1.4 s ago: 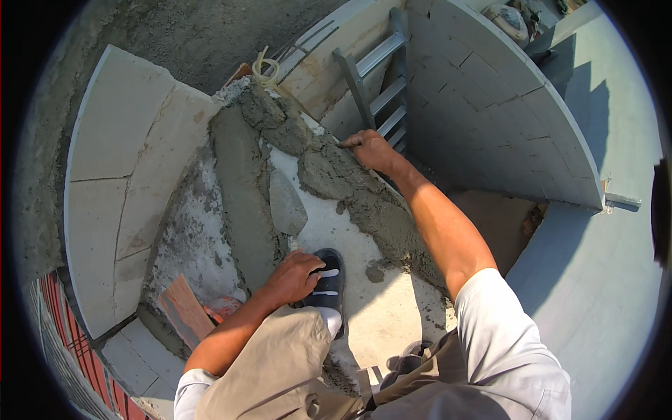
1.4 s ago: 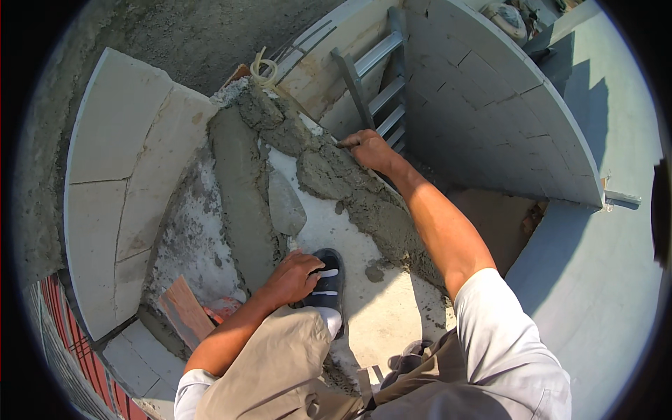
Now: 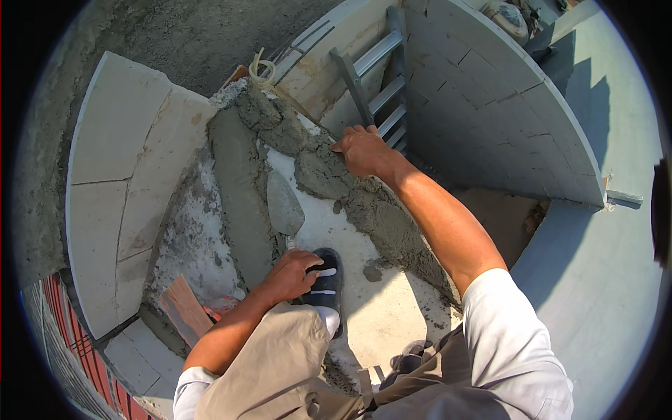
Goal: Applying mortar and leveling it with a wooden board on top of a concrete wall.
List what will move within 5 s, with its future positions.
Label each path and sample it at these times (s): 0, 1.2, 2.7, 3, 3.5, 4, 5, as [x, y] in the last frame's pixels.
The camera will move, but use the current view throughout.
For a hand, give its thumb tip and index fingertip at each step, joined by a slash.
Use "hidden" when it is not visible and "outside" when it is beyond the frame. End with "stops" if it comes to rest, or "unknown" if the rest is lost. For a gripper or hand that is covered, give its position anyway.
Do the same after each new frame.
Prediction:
steel trowel with wooden handle: [286, 217] [286, 219] [310, 208] [327, 205] [451, 131] [528, 138] [451, 173]
reddish wooden board: [187, 313] [187, 313] [205, 327] [205, 327] [167, 294] [394, 144] [387, 175]
left hand: [316, 275]/[321, 261] [299, 262]/[288, 255] [196, 348]/[194, 346] [192, 348]/[194, 348] [138, 324]/[132, 319] [375, 129]/[389, 124] [382, 180]/[392, 176]
right hand: [352, 156]/[334, 150] [351, 263]/[356, 254] [343, 269]/[358, 256] [356, 262]/[367, 239] [422, 203]/[435, 193] [497, 177]/[495, 175] [440, 225]/[451, 216]

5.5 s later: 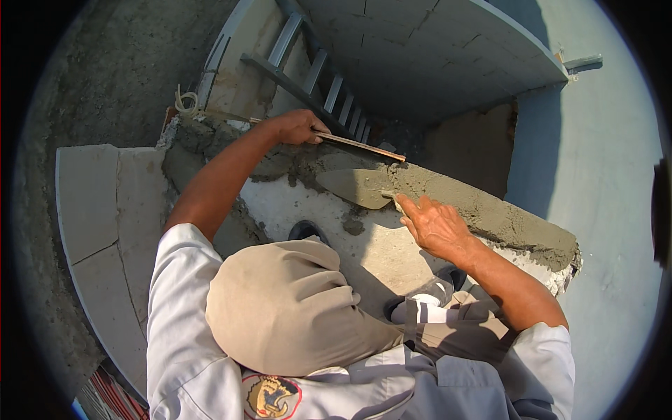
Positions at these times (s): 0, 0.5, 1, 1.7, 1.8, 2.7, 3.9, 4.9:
steel trowel with wooden handle: [368, 189] [359, 177] [385, 182] [413, 196] [382, 192] [350, 168] [385, 178] [368, 210]
left hand: [319, 143]/[331, 134] [318, 142]/[329, 134] [316, 141]/[327, 134] [319, 142]/[327, 135] [327, 138]/[325, 132] [347, 127]/[326, 133] stops
right hand: [407, 220]/[405, 199] [382, 206]/[384, 183] [409, 218]/[413, 195] [444, 227]/[447, 207] [418, 226]/[419, 202] [376, 191]/[379, 175] [414, 211]/[415, 188] [402, 232]/[411, 222]

